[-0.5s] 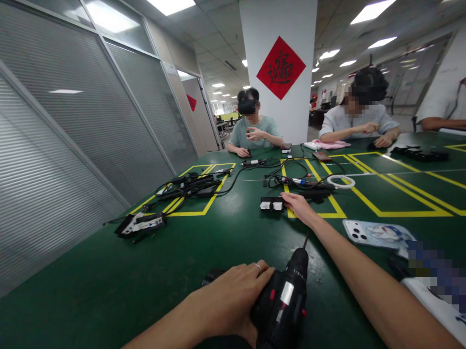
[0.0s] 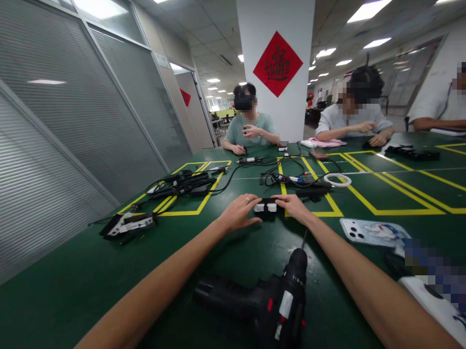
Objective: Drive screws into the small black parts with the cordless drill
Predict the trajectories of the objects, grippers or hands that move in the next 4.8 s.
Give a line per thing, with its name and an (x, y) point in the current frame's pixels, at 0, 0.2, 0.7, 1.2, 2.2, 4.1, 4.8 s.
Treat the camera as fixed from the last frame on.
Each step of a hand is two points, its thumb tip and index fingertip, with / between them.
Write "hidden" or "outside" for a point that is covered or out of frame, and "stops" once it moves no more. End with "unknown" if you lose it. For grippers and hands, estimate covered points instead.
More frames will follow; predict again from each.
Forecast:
small black part with white inserts: (266, 207) (268, 206) (267, 208) (261, 208) (232, 207) hidden (168, 272)
left hand: (262, 221)/(264, 200) (267, 217)/(269, 204) (265, 216)/(267, 205) (266, 216)/(268, 201) (236, 212)/(227, 202) unknown
right hand: (276, 201)/(271, 197) (276, 201)/(271, 197) (275, 199)/(272, 197) (259, 187)/(253, 199) (283, 193)/(282, 196) (295, 186)/(291, 197) (295, 187)/(290, 196)

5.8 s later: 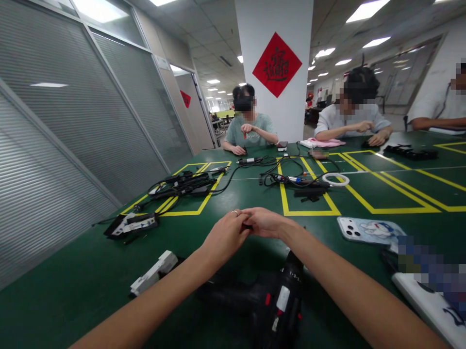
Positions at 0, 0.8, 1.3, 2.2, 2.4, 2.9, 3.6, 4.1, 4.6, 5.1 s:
small black part with white inserts: (157, 276) (157, 278) (160, 276) (159, 277) (157, 277) (157, 276) (159, 278) (164, 283) (209, 230) (264, 208)
left hand: (249, 231)/(252, 224) (151, 267)/(151, 264) (162, 266)/(158, 262) (160, 269)/(152, 262) (156, 268)/(149, 264) (150, 287)/(156, 267) (152, 264)/(149, 266) (168, 281)/(160, 274) (213, 231)/(212, 220) (267, 217)/(266, 204)
right hand: (245, 229)/(234, 220) (297, 194)/(291, 192) (300, 192)/(294, 191) (300, 192)/(293, 191) (299, 192)/(293, 191) (300, 192)/(293, 191) (299, 193)/(293, 192) (300, 193)/(293, 192) (279, 187)/(274, 187) (263, 212)/(261, 203)

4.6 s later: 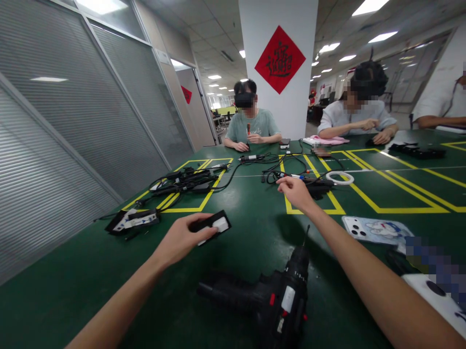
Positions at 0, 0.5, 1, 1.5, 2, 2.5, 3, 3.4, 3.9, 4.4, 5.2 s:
black cordless drill: (274, 299) (274, 299) (274, 299) (274, 299) (274, 298) (246, 282) (223, 248) (226, 251) (228, 250) (230, 248) (232, 248)
small black part with white inserts: (212, 227) (267, 206) (268, 205) (268, 205) (270, 205) (270, 204) (271, 205) (273, 201) stops
left hand: (216, 228)/(215, 217) (270, 215)/(269, 202) (269, 215)/(272, 202) (266, 215)/(262, 195) (248, 324)/(276, 271) (251, 280)/(257, 251) (231, 261)/(243, 238) (235, 262)/(246, 246) (237, 259)/(248, 246) (238, 257)/(249, 245) (242, 256)/(249, 247)
right hand: (283, 184)/(278, 185) (267, 210)/(263, 200) (270, 210)/(266, 199) (271, 210)/(267, 198) (270, 208)/(268, 192) (292, 187)/(289, 186) (271, 209)/(270, 196) (274, 203)/(274, 193) stops

